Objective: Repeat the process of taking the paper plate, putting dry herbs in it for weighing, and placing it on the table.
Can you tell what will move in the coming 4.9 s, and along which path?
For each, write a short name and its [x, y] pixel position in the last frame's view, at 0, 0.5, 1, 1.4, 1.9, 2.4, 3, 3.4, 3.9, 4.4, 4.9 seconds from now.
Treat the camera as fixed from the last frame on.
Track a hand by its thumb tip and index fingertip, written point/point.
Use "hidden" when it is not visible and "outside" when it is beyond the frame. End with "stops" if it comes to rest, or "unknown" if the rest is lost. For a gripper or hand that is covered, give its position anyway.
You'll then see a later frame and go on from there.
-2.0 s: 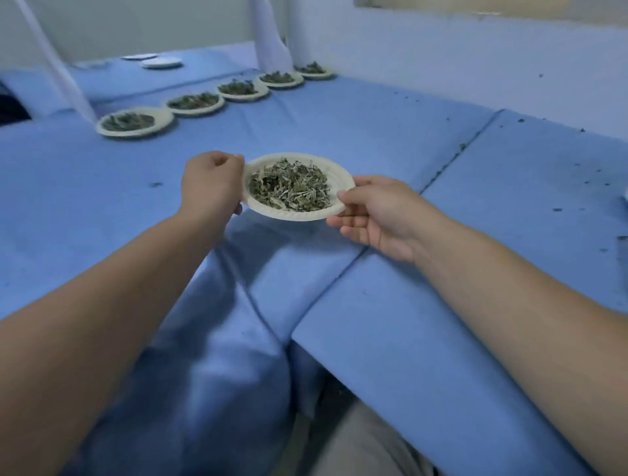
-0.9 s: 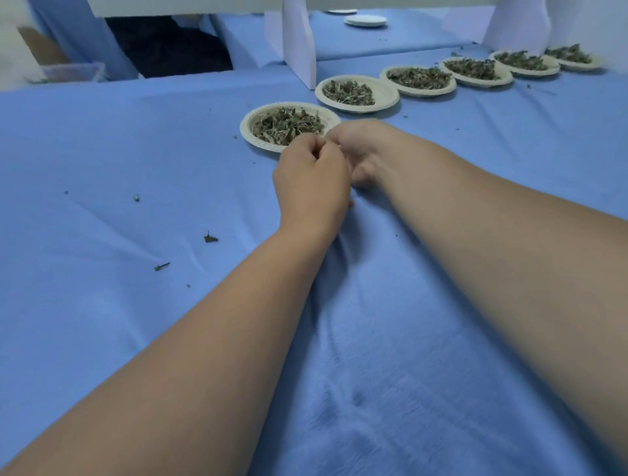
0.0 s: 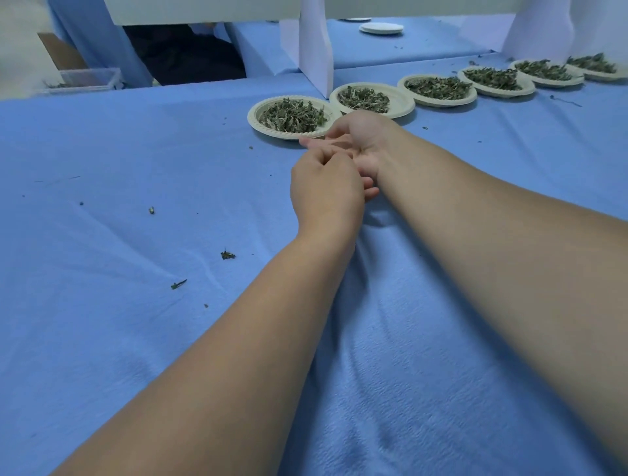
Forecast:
left hand: [339, 169]/[357, 159] [469, 152]/[475, 160] unknown
right hand: [328, 141]/[318, 148] [428, 153]/[420, 154] outside unknown

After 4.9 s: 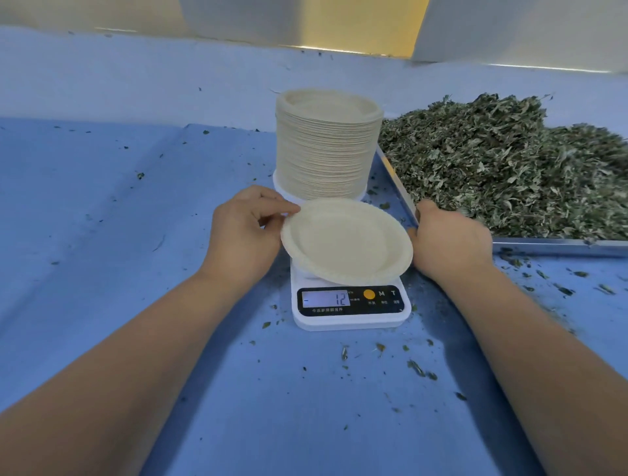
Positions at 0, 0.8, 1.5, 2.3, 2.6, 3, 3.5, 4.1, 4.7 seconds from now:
handful of dried herbs: hidden hidden hidden hidden hidden hidden [439, 213] [399, 156] [343, 238]
left hand: [276, 219]/[301, 204] [300, 230]/[293, 190] [276, 211]/[285, 198] [268, 207]/[278, 198] [266, 205]/[277, 197] [268, 206]/[277, 198] [266, 206]/[277, 197] [269, 207]/[281, 198] [276, 212]/[285, 204]
right hand: [419, 224]/[429, 221] [410, 233]/[428, 221] [452, 247]/[421, 212] [414, 186]/[438, 217] [417, 197]/[445, 231] [416, 196]/[429, 219] [428, 176]/[452, 207] [394, 114]/[418, 146] [398, 168]/[418, 192]

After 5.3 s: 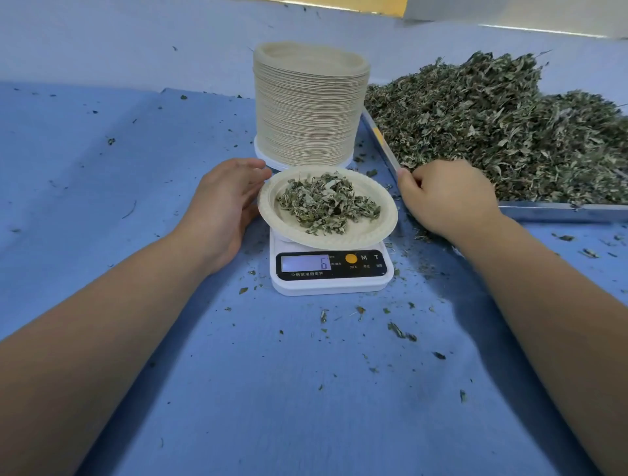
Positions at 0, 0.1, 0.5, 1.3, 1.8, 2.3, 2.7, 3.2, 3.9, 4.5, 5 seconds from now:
paper plate: [328, 207] [328, 207] [332, 207] [327, 207] [305, 204] [21, 236] outside outside outside outside outside
handful of dried herbs: [326, 202] [326, 202] [326, 202] [325, 203] [303, 200] [13, 233] outside outside outside outside outside
left hand: [255, 175]/[266, 166] [255, 176]/[265, 166] [271, 159]/[294, 136] [254, 157]/[275, 145] [247, 159]/[251, 168] outside outside outside outside outside outside
right hand: [404, 166]/[432, 201] [405, 168]/[434, 200] [407, 168]/[434, 200] [402, 153]/[410, 176] [347, 156]/[355, 187] [26, 296]/[90, 247] outside outside outside outside outside

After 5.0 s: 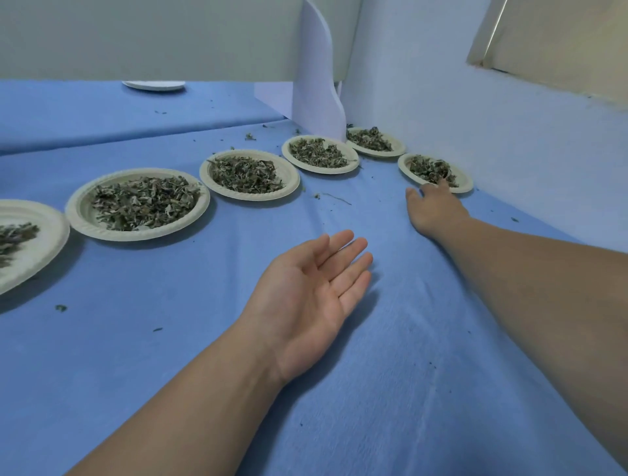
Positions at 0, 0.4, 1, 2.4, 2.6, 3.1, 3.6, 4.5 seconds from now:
left hand: [331, 243]/[357, 240] [356, 261]/[374, 249] outside unknown
right hand: [411, 188]/[425, 188] [419, 210]/[428, 203] outside unknown

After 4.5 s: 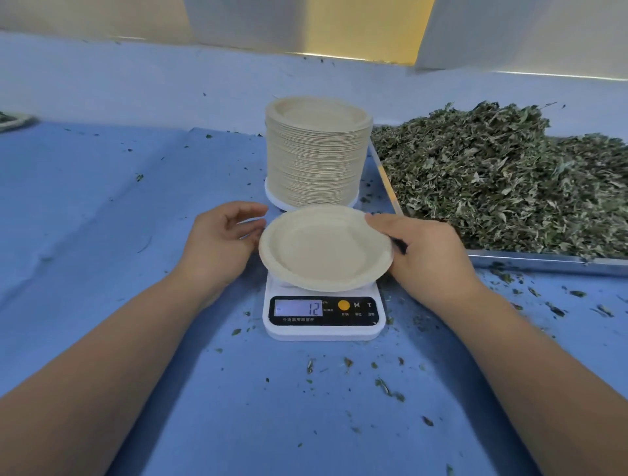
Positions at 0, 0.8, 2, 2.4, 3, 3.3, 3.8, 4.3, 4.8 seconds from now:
handful of dried herbs: hidden hidden hidden hidden hidden hidden hidden [441, 189] [307, 235]
left hand: [257, 234]/[262, 210] [238, 199]/[263, 204] [243, 202]/[262, 207] [243, 203]/[262, 208] [247, 204]/[264, 208] [245, 203]/[264, 208] [251, 209]/[266, 213] [254, 213]/[268, 214] [258, 217]/[270, 220]
right hand: [386, 237]/[368, 211] [410, 194]/[397, 169] [413, 153]/[421, 147] [424, 156]/[440, 141] [431, 156]/[450, 145] [425, 171]/[439, 166] [430, 155]/[452, 185] [437, 167]/[442, 183] [293, 180]/[302, 190]

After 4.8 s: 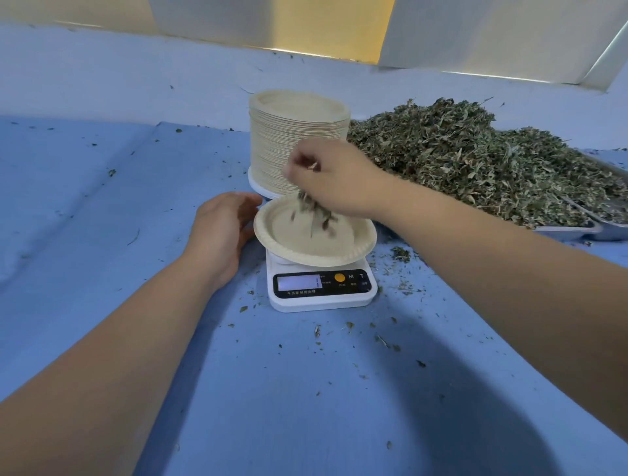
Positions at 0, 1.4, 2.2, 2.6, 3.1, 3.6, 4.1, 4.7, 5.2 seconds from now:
handful of dried herbs: [315, 208] [310, 227] stops
pinch of dried herbs: hidden hidden [366, 161] [332, 239] [332, 236] [326, 222] stops
right hand: [287, 165]/[295, 175] [381, 198]/[398, 219] [363, 133]/[358, 161] [305, 191]/[308, 202] [325, 256]/[309, 227] [311, 202]/[310, 190] [328, 288]/[338, 285] [337, 279]/[343, 290] [329, 292]/[325, 293]

